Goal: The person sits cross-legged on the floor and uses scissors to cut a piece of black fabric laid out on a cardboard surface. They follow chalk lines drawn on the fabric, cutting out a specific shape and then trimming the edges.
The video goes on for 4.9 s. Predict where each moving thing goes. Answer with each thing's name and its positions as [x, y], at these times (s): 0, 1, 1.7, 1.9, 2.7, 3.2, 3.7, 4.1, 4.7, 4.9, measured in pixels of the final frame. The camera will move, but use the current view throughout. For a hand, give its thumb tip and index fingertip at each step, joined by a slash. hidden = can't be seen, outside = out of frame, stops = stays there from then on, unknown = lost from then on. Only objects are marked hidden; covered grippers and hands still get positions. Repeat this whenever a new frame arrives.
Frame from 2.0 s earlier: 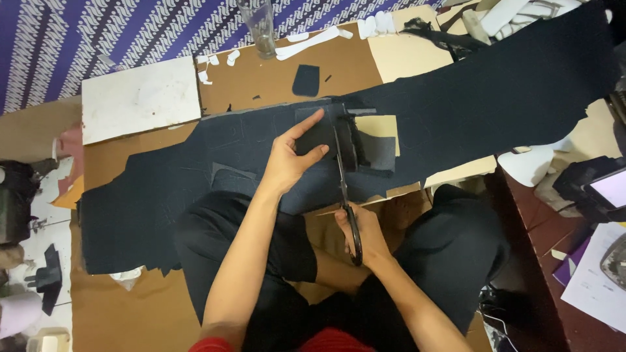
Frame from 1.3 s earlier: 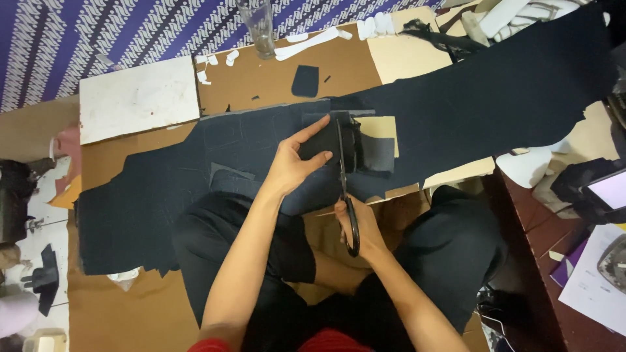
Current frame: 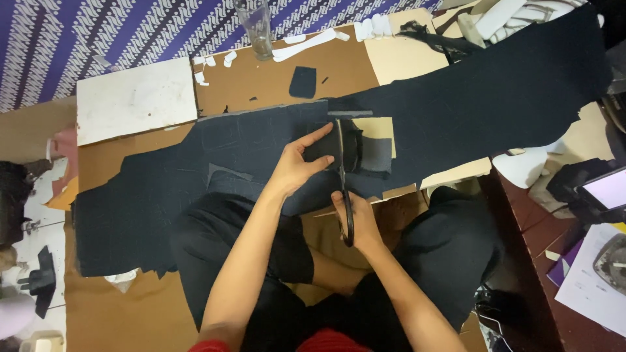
black-handled scissors: [343, 184] [352, 166] [429, 177] [429, 176] [410, 165] [400, 171] [395, 168] [369, 196] [355, 200] [356, 198]
small black fabric piece: [323, 145] [306, 82] stops
small black fabric piece: [376, 156] [376, 156] [384, 156] [377, 153] [345, 180] [339, 221] [352, 175] [334, 110] [339, 127] [337, 129]
left hand: [332, 160]/[330, 126] [310, 90]/[291, 74] [381, 178]/[357, 128] [370, 162]/[348, 137] [316, 182]/[337, 163] [341, 213]/[349, 192] [352, 188]/[326, 124] [342, 132]/[339, 107] [345, 156]/[344, 131] [346, 156]/[345, 130]
right hand: [334, 191]/[339, 215] [343, 172]/[350, 197] [433, 205]/[403, 194] [427, 178]/[398, 194] [371, 173]/[382, 185] [366, 191]/[379, 188] [362, 189]/[382, 186] [360, 205]/[352, 210] [350, 211]/[343, 223] [350, 212]/[343, 223]

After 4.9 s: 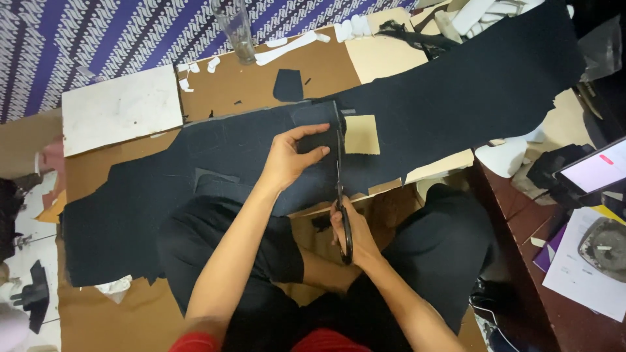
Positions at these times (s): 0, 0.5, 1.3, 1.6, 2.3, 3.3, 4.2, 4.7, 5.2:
black-handled scissors: [340, 194] [341, 193] [340, 194] [346, 192] [348, 191] [343, 190] [347, 188] [350, 183] [346, 189]
small black fabric piece: [316, 126] [314, 125] [313, 125] [323, 135] [326, 137] [323, 145] [324, 150] [329, 156] [315, 157]
left hand: [327, 152]/[325, 127] [327, 150]/[325, 126] [329, 151]/[327, 127] [335, 160]/[336, 136] [338, 160]/[337, 136] [332, 149]/[331, 125] [336, 152]/[329, 117] [336, 145]/[334, 141] [314, 145]/[313, 141]
right hand: [334, 207]/[330, 219] [333, 208]/[332, 222] [329, 209]/[331, 227] [337, 205]/[334, 223] [337, 205]/[337, 226] [343, 202]/[328, 215] [339, 196]/[337, 220] [348, 193]/[336, 209] [342, 201]/[338, 222]

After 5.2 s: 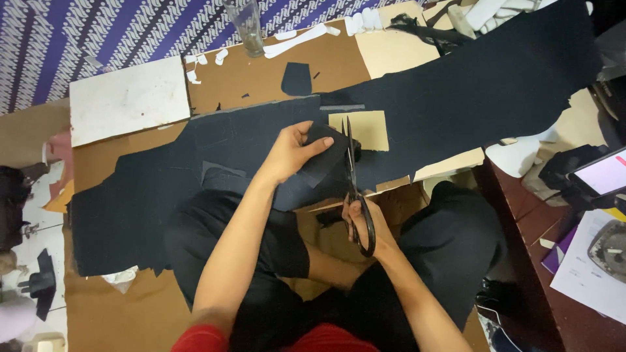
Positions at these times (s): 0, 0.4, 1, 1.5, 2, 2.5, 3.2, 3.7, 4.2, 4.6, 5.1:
small black fabric piece: [324, 154] [343, 146] [327, 132] [325, 133] [319, 134] [318, 134] [324, 146] [326, 126] [325, 135] [310, 123] [306, 121]
left hand: [322, 141]/[321, 137] [314, 124]/[339, 123] [334, 141]/[328, 127] [330, 143]/[329, 132] [329, 142]/[329, 129] [327, 143]/[328, 129] [331, 154]/[332, 140] [338, 144]/[287, 100] [340, 144]/[335, 123] [330, 134]/[319, 114] [327, 134]/[316, 107]
right hand: [350, 198]/[345, 219] [360, 189]/[345, 212] [346, 197]/[338, 191] [350, 198]/[341, 211] [344, 201]/[345, 222] [345, 203]/[344, 224] [351, 197]/[347, 217] [351, 196]/[345, 219] [351, 195]/[342, 209] [342, 201]/[339, 221] [339, 206]/[339, 227]

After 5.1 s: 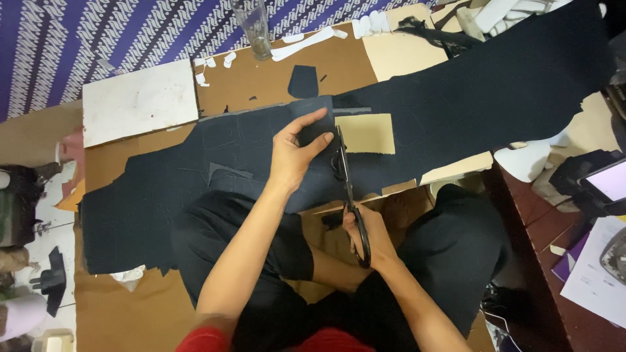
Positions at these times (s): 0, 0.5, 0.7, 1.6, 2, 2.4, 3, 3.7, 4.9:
black-handled scissors: [349, 196] [350, 195] [350, 195] [355, 192] [357, 187] [357, 190] [339, 211] [337, 207] [350, 204]
small black fabric piece: [312, 122] [317, 126] [318, 127] [332, 140] [335, 144] [337, 147] [292, 172] [299, 175] [298, 181]
left hand: [333, 136]/[323, 109] [337, 143]/[330, 112] [337, 143]/[330, 111] [348, 157]/[343, 118] [351, 162]/[347, 121] [349, 154]/[349, 124] [305, 162]/[299, 165] [320, 170]/[316, 175] [321, 178]/[311, 173]
right hand: [344, 208]/[345, 229] [343, 210]/[345, 228] [347, 208]/[343, 231] [346, 204]/[346, 226] [349, 200]/[347, 221] [344, 206]/[345, 225] [336, 231]/[335, 237] [334, 229]/[331, 230] [347, 220]/[341, 235]

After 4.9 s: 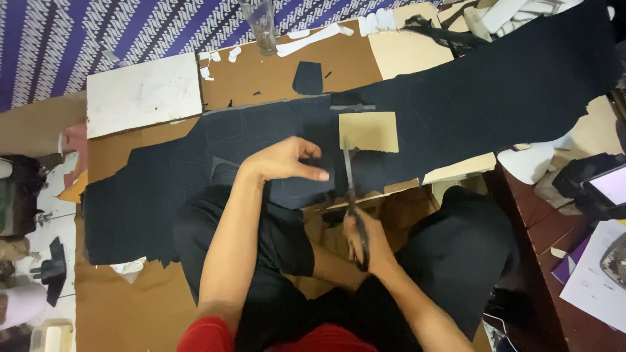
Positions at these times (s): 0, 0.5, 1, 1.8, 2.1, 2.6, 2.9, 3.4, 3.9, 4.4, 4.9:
black-handled scissors: [352, 200] [403, 161] [380, 153] [405, 166] [421, 167] [491, 187] [421, 172] [412, 163] [416, 159] [408, 144] [440, 139]
small black fabric piece: [301, 176] [346, 149] [308, 92] [305, 75] stops
pale yellow rectangular card: [369, 131] [369, 131] [369, 131] [371, 131] [376, 124] [406, 209] [363, 218] [341, 225] stops
chalk-marked black fabric panel: [266, 132] [266, 132] [266, 132] [266, 132] [266, 132] [266, 132] [266, 132] [266, 132] [266, 132] [266, 132] [328, 152]
thin dark fabric scrap: hidden hidden [321, 177] [321, 177] [321, 177] [321, 177] [321, 177] [324, 132] [330, 145] [327, 146] [268, 87]
left hand: [324, 173]/[314, 169] [311, 117]/[330, 140] [304, 100]/[296, 98] [371, 160]/[361, 136] [366, 145]/[349, 114] [386, 226]/[378, 206] [359, 213]/[353, 200] [349, 166]/[346, 153] [373, 173]/[377, 161] [343, 151]/[337, 141] [261, 120]/[245, 100]
right hand: [349, 217]/[342, 231] [359, 157]/[371, 158] [344, 161]/[356, 168] [376, 173]/[387, 178] [390, 173]/[399, 177] [454, 177]/[468, 186] [389, 182]/[409, 183] [388, 172]/[401, 179] [391, 164]/[406, 173] [370, 155]/[393, 157] [419, 155]/[435, 152]

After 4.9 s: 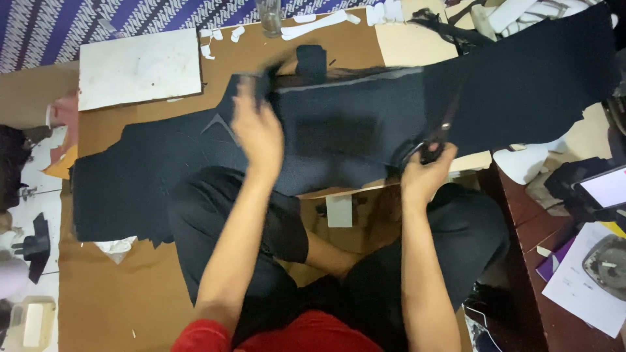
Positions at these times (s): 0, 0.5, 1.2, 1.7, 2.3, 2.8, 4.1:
black-handled scissors: [440, 135] [430, 128] [436, 126] [347, 201] [345, 181] stops
chalk-marked black fabric panel: [342, 129] [343, 134] [355, 136] [366, 127] [367, 134] stops
thin dark fabric scrap: [272, 70] [202, 105] stops
left hand: [264, 103]/[249, 81] [395, 166]/[387, 127] [312, 143]/[292, 133] [329, 133]/[327, 109] [327, 141]/[321, 115] [328, 142]/[323, 117] [330, 145]/[325, 120]
right hand: [418, 150]/[435, 147] [416, 125]/[424, 132] [408, 134]/[434, 133] [343, 210]/[338, 224] [341, 186]/[332, 206] [341, 185]/[331, 204] [335, 185]/[337, 216]

